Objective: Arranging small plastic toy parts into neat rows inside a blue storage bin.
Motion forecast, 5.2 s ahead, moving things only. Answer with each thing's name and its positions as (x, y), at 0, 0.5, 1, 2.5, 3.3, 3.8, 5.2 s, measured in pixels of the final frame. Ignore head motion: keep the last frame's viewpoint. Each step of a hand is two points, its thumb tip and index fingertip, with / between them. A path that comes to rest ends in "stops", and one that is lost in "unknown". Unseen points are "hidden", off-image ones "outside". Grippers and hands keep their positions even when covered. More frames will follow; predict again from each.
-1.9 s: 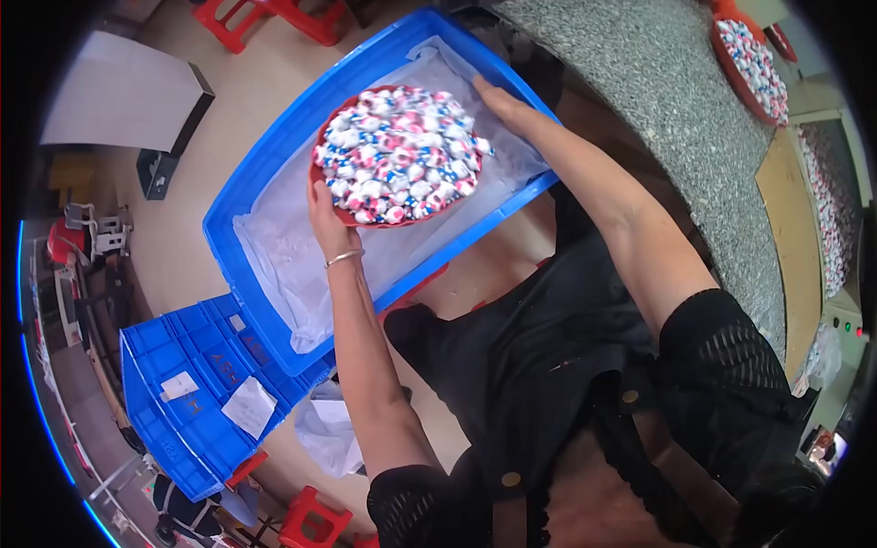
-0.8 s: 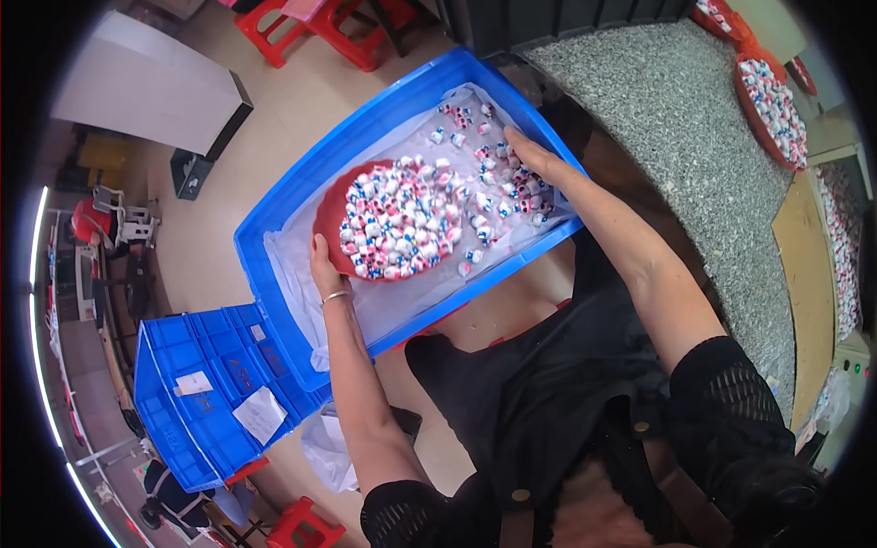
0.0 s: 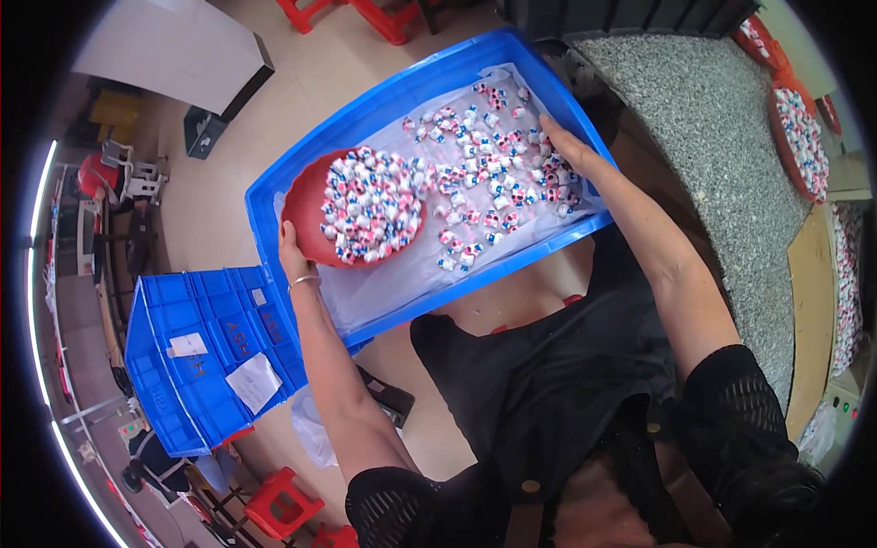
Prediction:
red scalloped plastic plate: (354, 208) (334, 250) (294, 220) (293, 242) (739, 138) stops
pile of small white, pink and blue toy parts: (425, 192) (437, 204) (434, 194) (416, 187) stops
left hand: (284, 220)/(289, 209) (263, 235)/(273, 225) (233, 238)/(235, 228) (257, 281)/(223, 250) (553, 114)/(548, 110) (520, 107)/(518, 92) (501, 87)/(502, 82)
right hand: (539, 112)/(541, 117) (535, 112)/(541, 118) (539, 115)/(543, 119) (520, 129)/(520, 121) (601, 224)/(599, 202) (552, 198)/(546, 173) (540, 182)/(533, 149)

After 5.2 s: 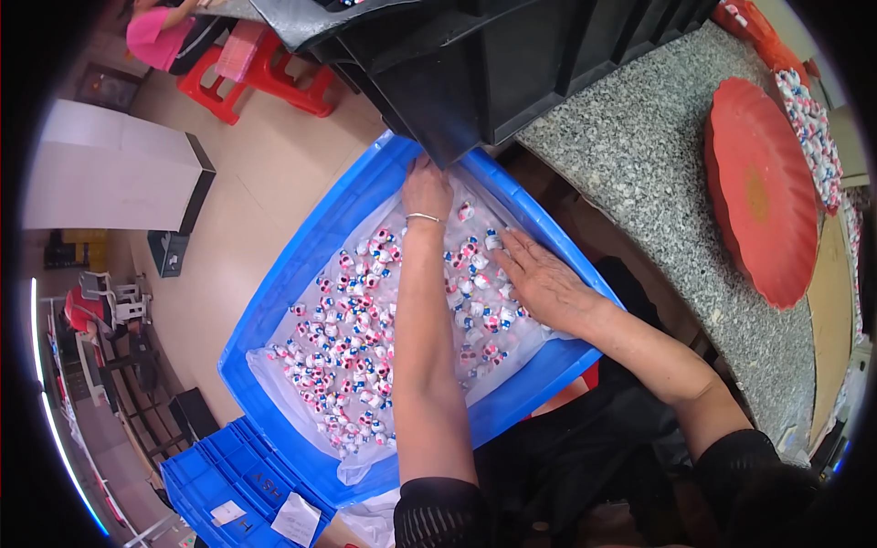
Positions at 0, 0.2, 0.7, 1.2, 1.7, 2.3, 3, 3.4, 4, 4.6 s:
small white, pink and blue toy part: (466, 211) (466, 211) (443, 183) (456, 172) (454, 174) (452, 167) hidden hidden hidden hidden
small white, pink and blue toy part: hidden hidden hidden hidden hidden hidden hidden hidden (473, 221) (460, 193)
left hand: (445, 168)/(445, 160) (461, 192)/(459, 183) (451, 193)/(443, 175) (461, 178)/(449, 169) (451, 184)/(442, 172) (490, 245)/(493, 220) (466, 187)/(460, 179) (462, 180)/(460, 175) (484, 228)/(480, 212) (468, 195)/(465, 190)
right hand: (518, 289)/(500, 250) (520, 281)/(504, 245) (516, 289)/(496, 254) (514, 293)/(494, 258) (518, 289)/(498, 264) (541, 316)/(531, 293) (538, 330)/(527, 302) stops

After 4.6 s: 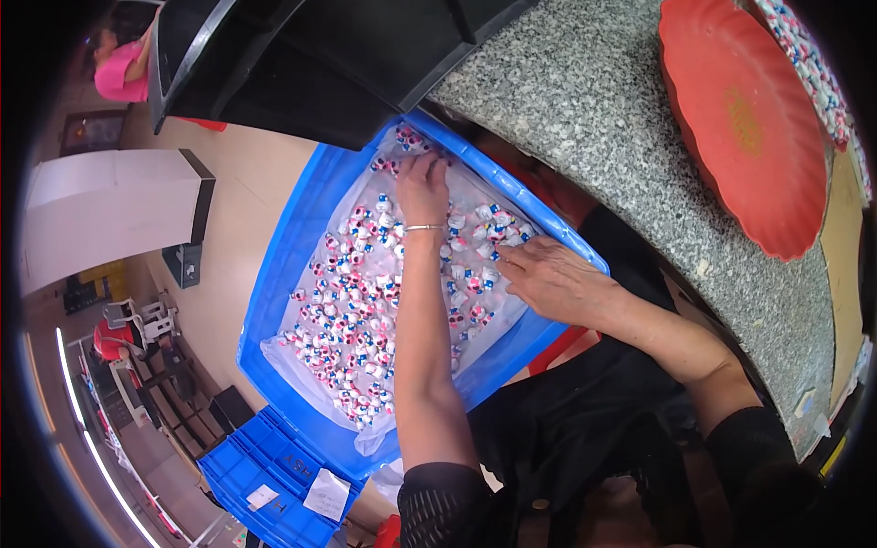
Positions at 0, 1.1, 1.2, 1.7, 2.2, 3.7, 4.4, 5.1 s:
small white, pink and blue toy part: hidden (449, 190) (456, 173) (455, 171) hidden hidden hidden hidden
left hand: (438, 159)/(434, 155) (457, 189)/(448, 176) (461, 175)/(449, 165) (461, 174)/(450, 165) (484, 219)/(482, 200) (491, 222)/(492, 202) (487, 189)/(474, 172) (521, 241)/(514, 222)
right hand: (516, 291)/(504, 264) (518, 278)/(515, 269) (519, 278)/(518, 273) (515, 292)/(509, 271) (528, 314)/(523, 298) (530, 312)/(530, 304) (531, 279)/(534, 240) (526, 291)/(546, 265)

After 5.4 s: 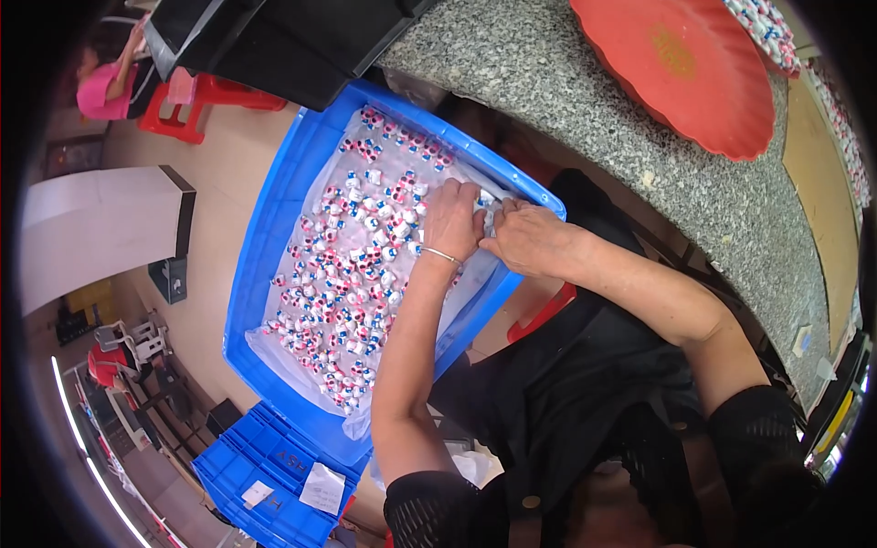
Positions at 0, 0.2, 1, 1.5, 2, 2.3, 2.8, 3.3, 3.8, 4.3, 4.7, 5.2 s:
small white, pink and blue toy part: hidden hidden hidden (490, 191) (477, 193) (454, 188) hidden hidden hidden hidden hidden hidden
left hand: (477, 213)/(475, 191) (468, 215)/(470, 191) (462, 184)/(458, 167) (456, 228)/(452, 210) (478, 203)/(472, 184) (466, 197)/(459, 180) (479, 186)/(471, 183) (481, 227)/(478, 214) (485, 223)/(488, 205) (489, 220)/(488, 194) (499, 223)/(494, 192) (510, 232)/(508, 201)
right hand: (487, 248)/(505, 226) (484, 250)/(505, 228) (488, 259)/(508, 224) (491, 256)/(510, 224) (488, 258)/(506, 228) (487, 259)/(503, 228) (505, 282)/(510, 237) (526, 302)/(508, 258) (563, 325)/(553, 294) (565, 323)/(556, 295) (568, 321)/(557, 293) (573, 314)/(561, 287)

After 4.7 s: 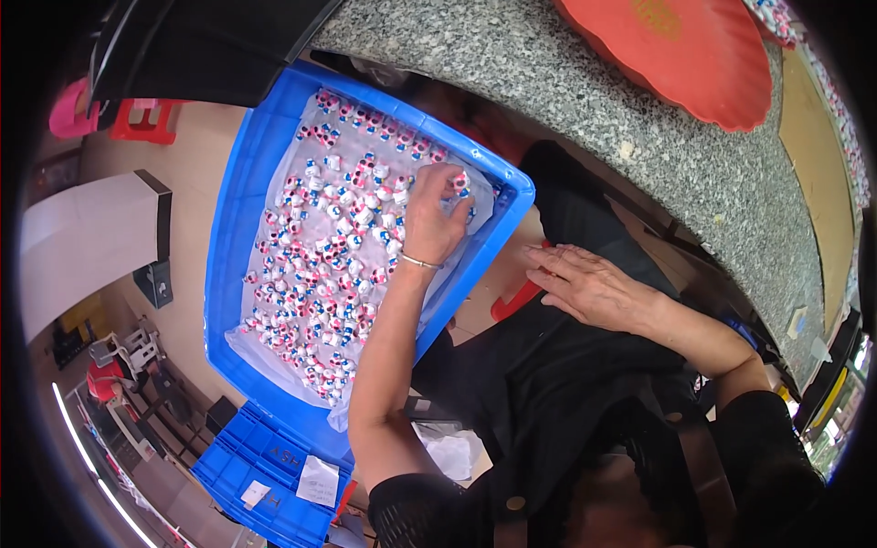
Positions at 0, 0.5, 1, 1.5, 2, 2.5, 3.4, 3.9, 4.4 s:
small white, pink and blue toy part: (459, 182) (472, 190) (505, 275) (669, 391) (729, 404) (833, 388) hidden hidden hidden
left hand: (468, 201)/(461, 168) (481, 210)/(476, 177) (506, 261)/(488, 237) (625, 324)/(623, 313) (672, 341)/(678, 319) (719, 322)/(742, 309) (494, 340)/(494, 319) (452, 211)/(445, 203) (443, 213)/(442, 195)
right hand: (547, 303)/(534, 274) (552, 296)/(538, 267) (520, 282)/(511, 241) (634, 313)/(615, 304) (696, 334)/(680, 324) (820, 356)/(826, 336) (690, 388)/(691, 386) (525, 315)/(511, 302) (535, 310)/(520, 298)

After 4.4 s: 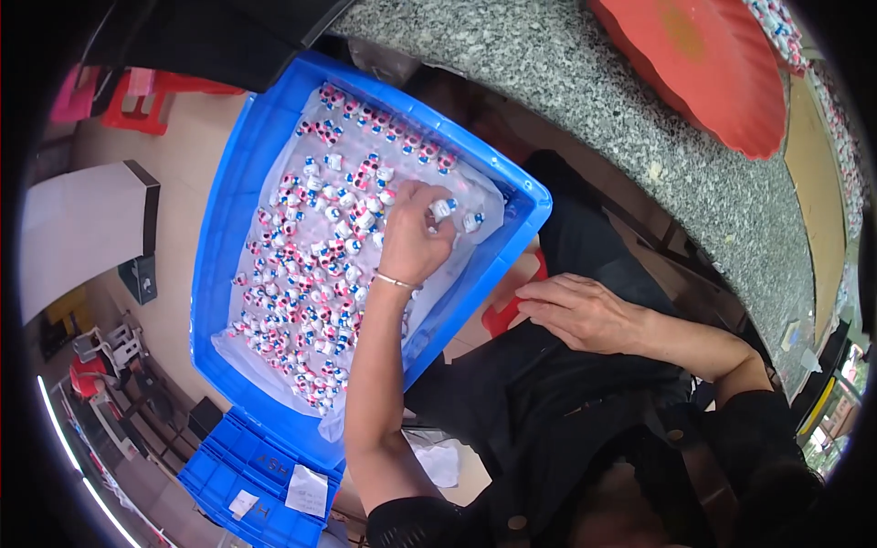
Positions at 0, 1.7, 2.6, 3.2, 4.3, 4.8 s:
small white, pink and blue toy part: hidden hidden hidden hidden (412, 179) (451, 181)
left hand: (447, 222)/(447, 203) (462, 221)/(467, 204) (422, 202)/(406, 191) (455, 191)/(459, 171) (412, 193)/(410, 172) (452, 188)/(449, 168)
right hand: (541, 325)/(527, 312) (559, 313)/(548, 300) (522, 277)/(493, 252) (526, 287)/(494, 263) stops

